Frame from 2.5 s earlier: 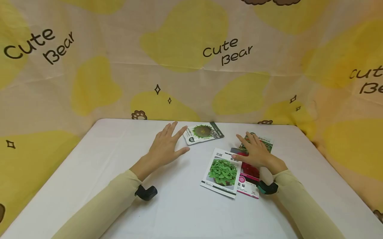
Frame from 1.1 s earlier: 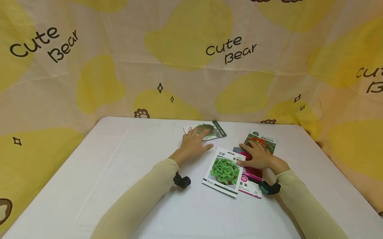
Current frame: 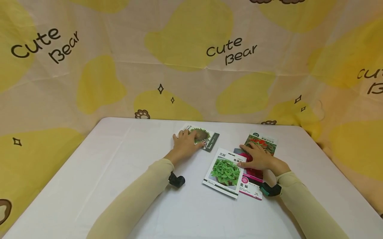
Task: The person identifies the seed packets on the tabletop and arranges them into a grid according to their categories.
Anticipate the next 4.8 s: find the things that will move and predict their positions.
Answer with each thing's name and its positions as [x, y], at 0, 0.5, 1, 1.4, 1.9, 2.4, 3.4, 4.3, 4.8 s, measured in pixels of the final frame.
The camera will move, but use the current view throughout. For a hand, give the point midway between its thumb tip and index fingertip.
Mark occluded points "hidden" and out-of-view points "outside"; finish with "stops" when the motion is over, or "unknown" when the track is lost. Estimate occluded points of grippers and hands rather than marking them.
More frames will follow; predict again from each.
sunflower seed packet: [199, 138] [197, 138] [196, 141] [193, 143] [188, 147] [185, 150] [173, 156] [160, 164] [151, 171]
left hand: [199, 139] [196, 139] [196, 143] [193, 145] [188, 148] [184, 153] [171, 159] [158, 169] [149, 176]

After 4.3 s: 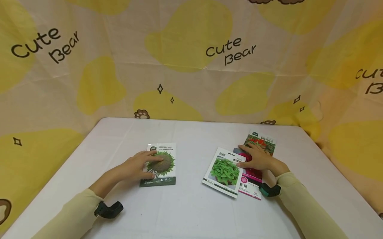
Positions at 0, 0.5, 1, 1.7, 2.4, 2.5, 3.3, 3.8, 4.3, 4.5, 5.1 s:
sunflower seed packet: [160, 163] [151, 170] [144, 175] [135, 181] [129, 187] [128, 189] [124, 194] stops
left hand: [157, 168] [149, 175] [142, 180] [133, 187] [125, 193] [124, 194] [119, 200] stops

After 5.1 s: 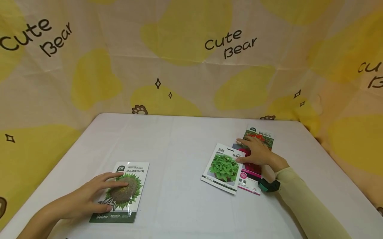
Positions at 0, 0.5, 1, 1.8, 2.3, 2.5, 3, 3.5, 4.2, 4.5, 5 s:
right hand: [234, 150] [233, 148] [234, 147] [236, 147] [235, 147] [232, 148] [225, 157] [223, 163] [220, 163] [219, 163] [216, 165]

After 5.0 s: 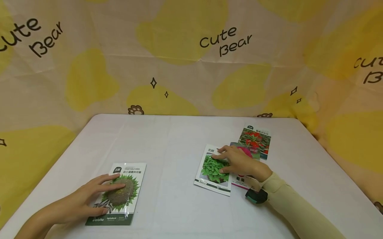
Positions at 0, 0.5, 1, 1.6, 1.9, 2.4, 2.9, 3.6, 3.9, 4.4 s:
white mint seed packet: [215, 170] [212, 172] [207, 174] [201, 179] [197, 182] [192, 185] [191, 186] [184, 189] [181, 191] [175, 193]
right hand: [213, 164] [209, 166] [204, 171] [198, 177] [194, 180] [189, 183] [188, 185] [181, 188] [177, 189] [172, 192]

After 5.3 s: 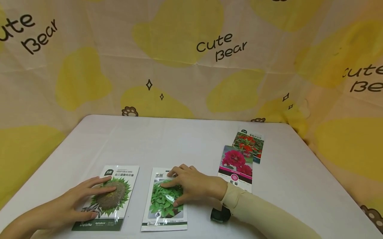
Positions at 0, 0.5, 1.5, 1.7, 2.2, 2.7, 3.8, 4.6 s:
pink flower seed packet: [235, 171] [235, 171] [235, 171] [235, 171] [235, 171] [236, 170] [221, 161] [208, 150]
right hand: [164, 196] [164, 195] [193, 171] [202, 167] [218, 160] [227, 164] [212, 161] [200, 150]

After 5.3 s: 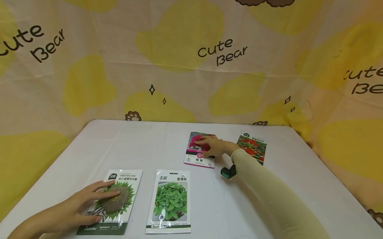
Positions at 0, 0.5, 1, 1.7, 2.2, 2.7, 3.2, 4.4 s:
pink flower seed packet: [200, 149] [195, 147] [190, 146] [183, 145] [172, 146] [165, 146] [156, 146] [145, 144]
right hand: [195, 150] [190, 148] [185, 147] [178, 147] [168, 147] [160, 148] [151, 148] [141, 145]

